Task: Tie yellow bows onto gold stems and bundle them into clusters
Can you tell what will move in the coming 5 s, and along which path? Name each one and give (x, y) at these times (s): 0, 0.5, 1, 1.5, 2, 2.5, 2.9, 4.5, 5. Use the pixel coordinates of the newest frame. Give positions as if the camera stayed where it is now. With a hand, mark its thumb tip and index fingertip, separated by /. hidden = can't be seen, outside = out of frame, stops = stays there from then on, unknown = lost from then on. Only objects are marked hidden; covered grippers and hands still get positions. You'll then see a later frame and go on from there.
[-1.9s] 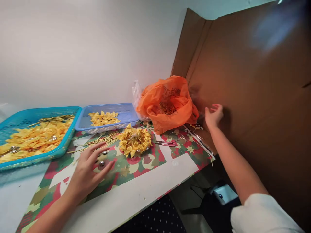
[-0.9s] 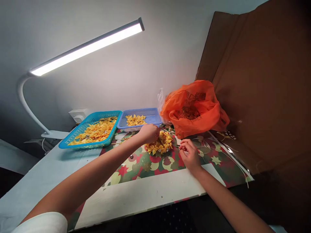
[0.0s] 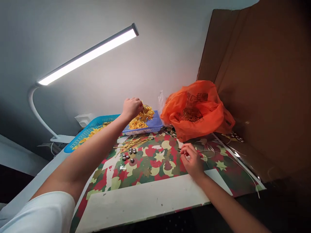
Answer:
large tied bundle of yellow bows: (143, 115) (147, 116) (123, 115) (84, 122) (76, 122) (83, 121) (86, 127) (87, 172) (87, 172)
left hand: (141, 106)/(142, 108) (147, 110)/(145, 107) (115, 106)/(116, 108) (70, 112)/(74, 114) (58, 110)/(62, 111) (67, 111)/(70, 111) (69, 116)/(72, 118) unknown
right hand: (184, 154)/(181, 155) (182, 153)/(180, 155) (178, 151)/(175, 151) (150, 127)/(144, 122) (138, 129)/(135, 124) (141, 128)/(144, 128) (142, 121)/(142, 119) (226, 142)/(224, 142) (213, 140)/(212, 140)

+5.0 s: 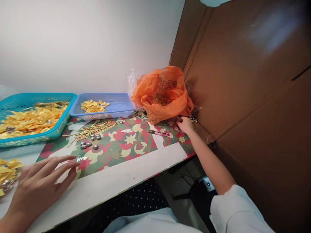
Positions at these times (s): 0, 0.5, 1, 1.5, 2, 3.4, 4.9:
thin white tie string: hidden (174, 121) (170, 110) (124, 157) (113, 146) (121, 144) (121, 144)
handful of yellow bows with gold loops: hidden hidden hidden hidden hidden (163, 94) (122, 136)
right hand: (178, 122)/(177, 123) (179, 118)/(179, 119) (173, 107)/(175, 109) (110, 144)/(114, 146) (128, 141)/(133, 142) (163, 86)/(162, 85) (130, 126)/(129, 127)

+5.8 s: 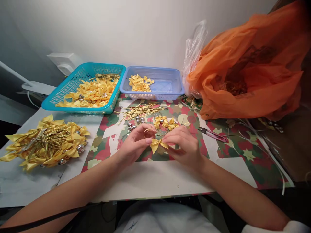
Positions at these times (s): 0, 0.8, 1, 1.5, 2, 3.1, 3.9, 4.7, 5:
yellow bow with gold loop: (158, 145) (160, 142) (160, 149) (152, 147) (159, 148) (155, 138) (155, 137) (140, 131) (140, 131)
yellow bow with gold loop: hidden hidden hidden (173, 136) (171, 140) (173, 138) (177, 136) (165, 144) (164, 144)
left hand: (153, 140)/(153, 134) (158, 142)/(157, 142) (160, 148)/(155, 154) (152, 136)/(159, 132) (166, 148)/(168, 140) (158, 140)/(161, 136) (158, 138)/(157, 136) (162, 148)/(163, 146) (161, 148)/(162, 148)
right hand: (164, 143)/(164, 145) (162, 146)/(162, 141) (164, 141)/(163, 143) (179, 128)/(176, 130) (173, 135)/(173, 134) (169, 134)/(168, 135) (179, 143)/(177, 137) (165, 149)/(170, 146) (163, 151)/(170, 148)

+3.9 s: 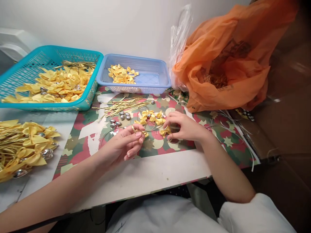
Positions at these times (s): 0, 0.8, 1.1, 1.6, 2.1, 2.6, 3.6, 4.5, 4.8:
yellow bow with gold loop: (141, 133) (123, 128) (123, 128) (123, 128) (134, 139) (136, 152) (132, 136) (124, 130) (128, 131)
yellow bow with gold loop: (165, 131) (152, 140) (151, 140) (150, 143) (151, 148) (151, 148) (145, 138) (136, 137) (134, 134)
yellow bow with gold loop: hidden hidden hidden hidden hidden (157, 119) (164, 127) (156, 124) (159, 126)
left hand: (144, 134)/(143, 132) (149, 144)/(151, 141) (148, 144)/(149, 144) (148, 143)/(148, 144) (151, 149)/(147, 145) (125, 160)/(141, 140) (146, 145)/(142, 141) (135, 133)/(131, 127) (141, 135)/(139, 129)
right hand: (167, 137)/(165, 131) (152, 145)/(157, 141) (151, 147)/(157, 143) (152, 142)/(154, 144) (154, 142)/(155, 144) (161, 119)/(162, 122) (171, 126)/(172, 128) (156, 122)/(155, 125) (162, 117)/(161, 119)

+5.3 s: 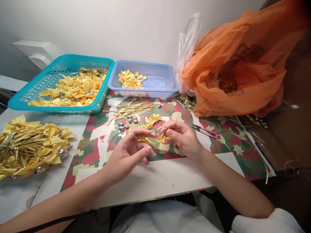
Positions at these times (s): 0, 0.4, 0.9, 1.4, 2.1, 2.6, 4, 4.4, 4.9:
yellow bow with gold loop: (138, 138) (134, 134) (134, 136) (133, 140) (133, 138) (132, 136) (131, 137) (131, 137) (126, 136)
yellow bow with gold loop: (146, 140) (142, 129) (142, 131) (143, 139) (142, 142) (142, 142) (143, 141) (143, 142) (140, 141)
yellow bow with gold loop: (163, 138) (164, 143) (163, 148) (154, 142) (156, 144) (154, 143) (154, 142) (153, 143) (154, 145)
left hand: (152, 147)/(151, 136) (155, 151)/(152, 142) (161, 150)/(157, 146) (157, 145)/(148, 138) (157, 146)/(149, 144) (158, 147)/(151, 143) (157, 149)/(154, 137) (158, 149)/(155, 137) (153, 145)/(150, 138)
right hand: (166, 131)/(163, 132) (165, 135)/(161, 137) (162, 141)/(158, 142) (162, 145)/(161, 139) (156, 140)/(156, 144) (158, 147)/(158, 148) (157, 149)/(160, 150) (159, 149)/(160, 153) (160, 146)/(159, 150)

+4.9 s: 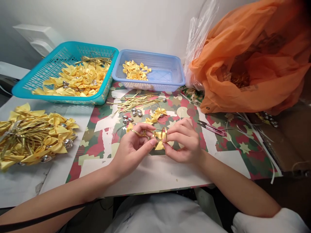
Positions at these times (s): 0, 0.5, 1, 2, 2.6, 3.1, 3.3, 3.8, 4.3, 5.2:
yellow bow with gold loop: (131, 129) (141, 132) (143, 135) (132, 129) (129, 129) (128, 128) (128, 129) (127, 128) (135, 131) (133, 132)
yellow bow with gold loop: (145, 134) (147, 131) (152, 136) (140, 125) (137, 125) (137, 125) (137, 125) (136, 122) (142, 127) (141, 127)
yellow bow with gold loop: (160, 139) (154, 133) (157, 144) (147, 135) hidden hidden hidden (146, 124) (150, 128) hidden
yellow bow with gold loop: hidden hidden (159, 113) (164, 139) (164, 139) (166, 139) (166, 139) (165, 139) (158, 133) (159, 136)
left hand: (159, 139)/(156, 132) (158, 140)/(154, 124) (151, 139)/(153, 126) (162, 139)/(159, 133) (159, 139)/(155, 134) (157, 137)/(156, 136) (157, 137)/(156, 135) (160, 139)/(157, 135) (167, 147)/(162, 139) (164, 143)/(163, 139)
right hand: (165, 141)/(165, 144) (160, 139)/(159, 141) (159, 127)/(154, 116) (168, 130)/(166, 124) (165, 133)/(164, 128) (165, 132)/(162, 125) (164, 133)/(162, 125) (164, 134)/(160, 126) (157, 136)/(155, 127) (213, 130)/(214, 124)

